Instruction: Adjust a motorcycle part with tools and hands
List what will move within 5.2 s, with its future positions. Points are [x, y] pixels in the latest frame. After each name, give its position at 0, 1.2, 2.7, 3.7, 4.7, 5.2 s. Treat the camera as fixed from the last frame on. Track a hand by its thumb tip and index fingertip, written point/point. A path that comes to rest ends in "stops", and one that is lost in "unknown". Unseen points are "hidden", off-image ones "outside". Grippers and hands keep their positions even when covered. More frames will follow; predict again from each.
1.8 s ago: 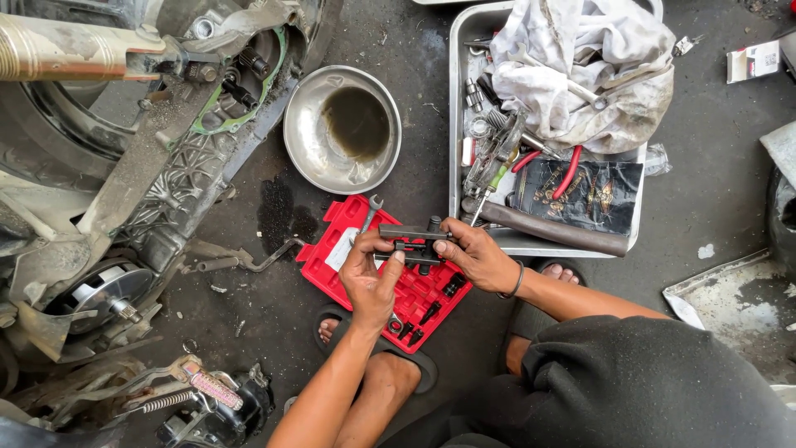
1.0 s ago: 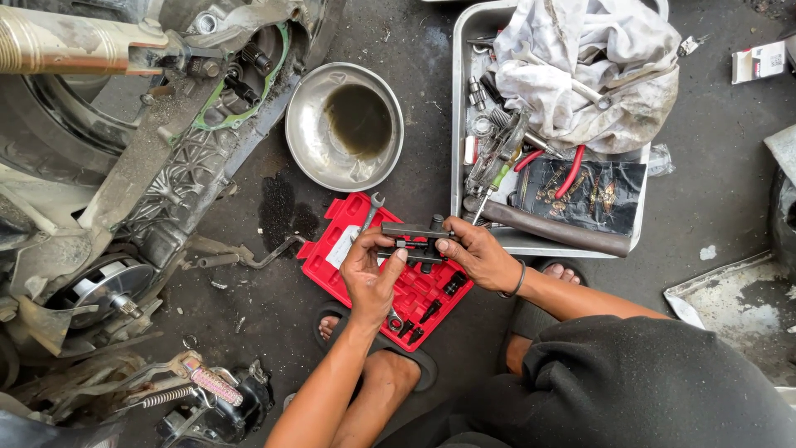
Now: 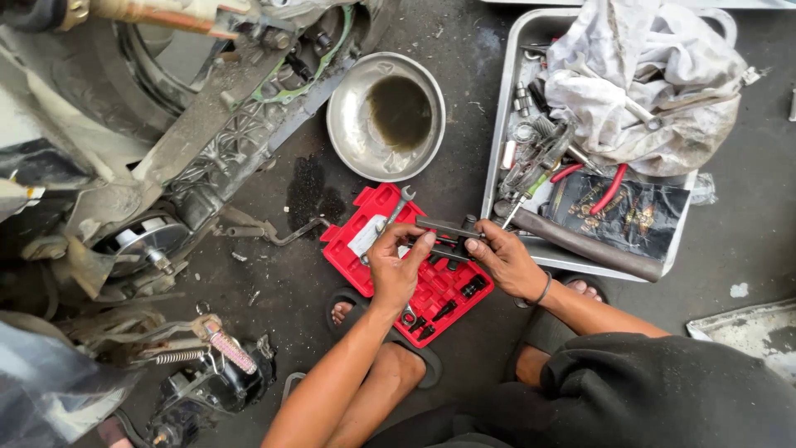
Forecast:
black metal bearing puller tool: [453, 241] [452, 241] [453, 239] [449, 241] [458, 239] [441, 223]
left hand: [435, 237]/[422, 235] [435, 241]/[422, 232] [432, 239]/[418, 232] [428, 241]/[417, 232] [407, 234]/[409, 223] [438, 212]/[434, 196]
right hand: [470, 241]/[471, 245] [471, 240]/[472, 248] [469, 238]/[469, 243] [464, 242]/[467, 246] [477, 236]/[476, 245] [465, 239]/[455, 235]

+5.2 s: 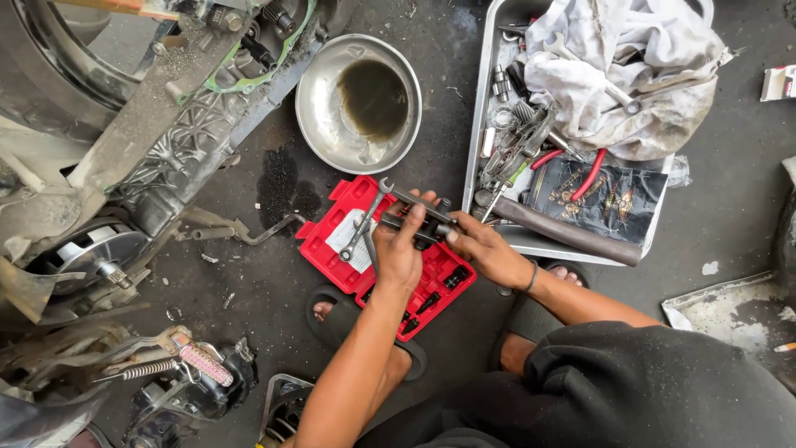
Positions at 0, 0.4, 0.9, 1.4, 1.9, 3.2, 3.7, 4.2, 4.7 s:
black metal bearing puller tool: [423, 220] [415, 211] [404, 184] [410, 131] [377, 85] [362, 58] stops
left hand: [420, 209]/[415, 192] [410, 197]/[401, 181] [418, 183]/[387, 151] [425, 127]/[398, 110] [393, 69]/[378, 57] [345, 27]/[355, 27] [337, 23]/[354, 19] stops
right hand: [448, 236]/[438, 232] [450, 231]/[447, 220] [442, 208]/[442, 195] [448, 165]/[454, 148] [402, 124]/[410, 115] [385, 98]/[390, 103] [394, 90]/[393, 118] [404, 81]/[395, 122] [398, 88]/[400, 113]

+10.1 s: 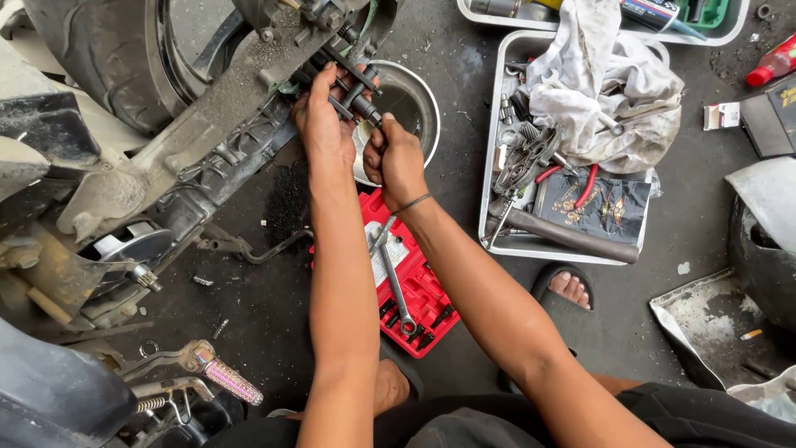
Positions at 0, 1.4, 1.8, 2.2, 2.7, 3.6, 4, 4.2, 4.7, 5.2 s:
black metal bearing puller tool: [352, 95] [344, 96] [345, 96] [345, 95] [345, 94] [339, 94] stops
left hand: [332, 66]/[349, 71] [322, 92]/[326, 84] [327, 96]/[332, 102] [325, 95]/[329, 95] [323, 94]/[328, 92] [313, 91]/[314, 87] [309, 84]/[312, 81] [308, 79]/[318, 87] [339, 73]/[330, 70] [330, 71]/[322, 68]
right hand: [387, 116]/[380, 146] [361, 81]/[360, 91] [362, 77]/[362, 89] [360, 76]/[357, 85] [360, 75]/[360, 87] [355, 74]/[348, 80] [353, 74]/[349, 81] [354, 73]/[347, 80] [353, 77]/[349, 85] [361, 115]/[370, 121]

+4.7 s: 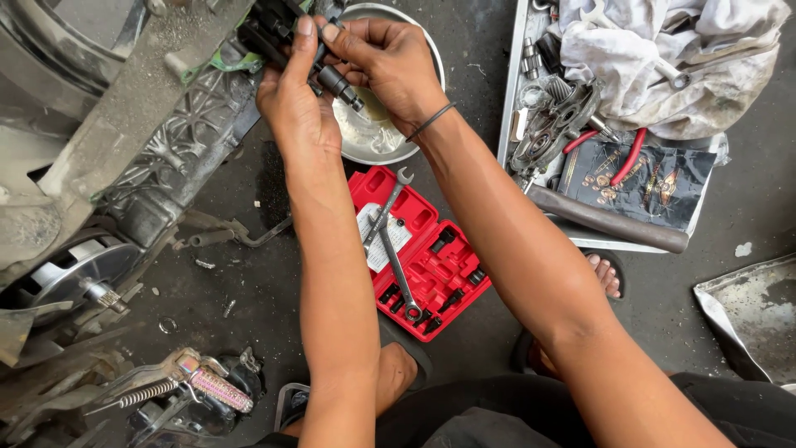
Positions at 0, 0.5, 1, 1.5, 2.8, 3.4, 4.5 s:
left hand: [309, 23]/[302, 18] [299, 21]/[292, 15] [300, 18]/[296, 14] [296, 18]/[296, 14] [291, 21]/[295, 18] [292, 21]/[292, 16] [272, 23]/[286, 17]
right hand: [325, 28]/[324, 38] [338, 80]/[351, 86] [340, 107]/[355, 83] [335, 115]/[341, 97] [325, 105]/[337, 106] [335, 84]/[342, 105] [335, 87]/[343, 109]

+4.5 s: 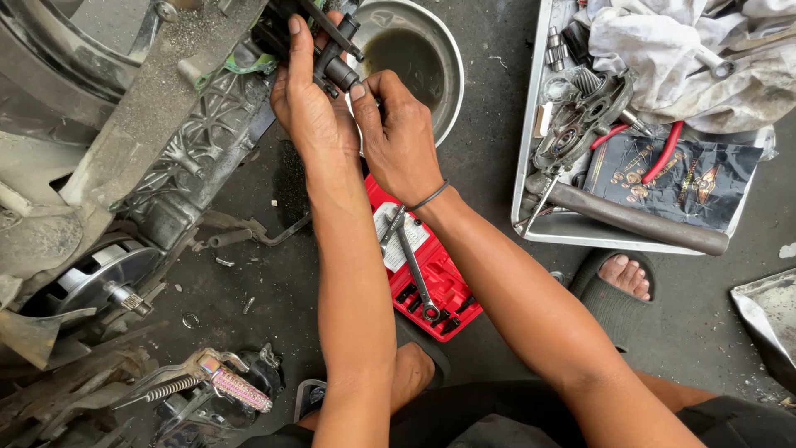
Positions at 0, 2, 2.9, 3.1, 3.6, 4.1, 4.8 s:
left hand: [296, 24]/[309, 17] [295, 34]/[307, 34] [289, 46]/[297, 38] [293, 48]/[302, 44] [289, 45]/[302, 45] [275, 48]/[300, 45] [280, 48]/[304, 49]
right hand: [359, 87]/[367, 109] [337, 39]/[363, 55] [475, 110]/[488, 124] [475, 119]/[487, 132] [474, 129]/[483, 142] [333, 24]/[342, 44] [332, 22]/[339, 39]

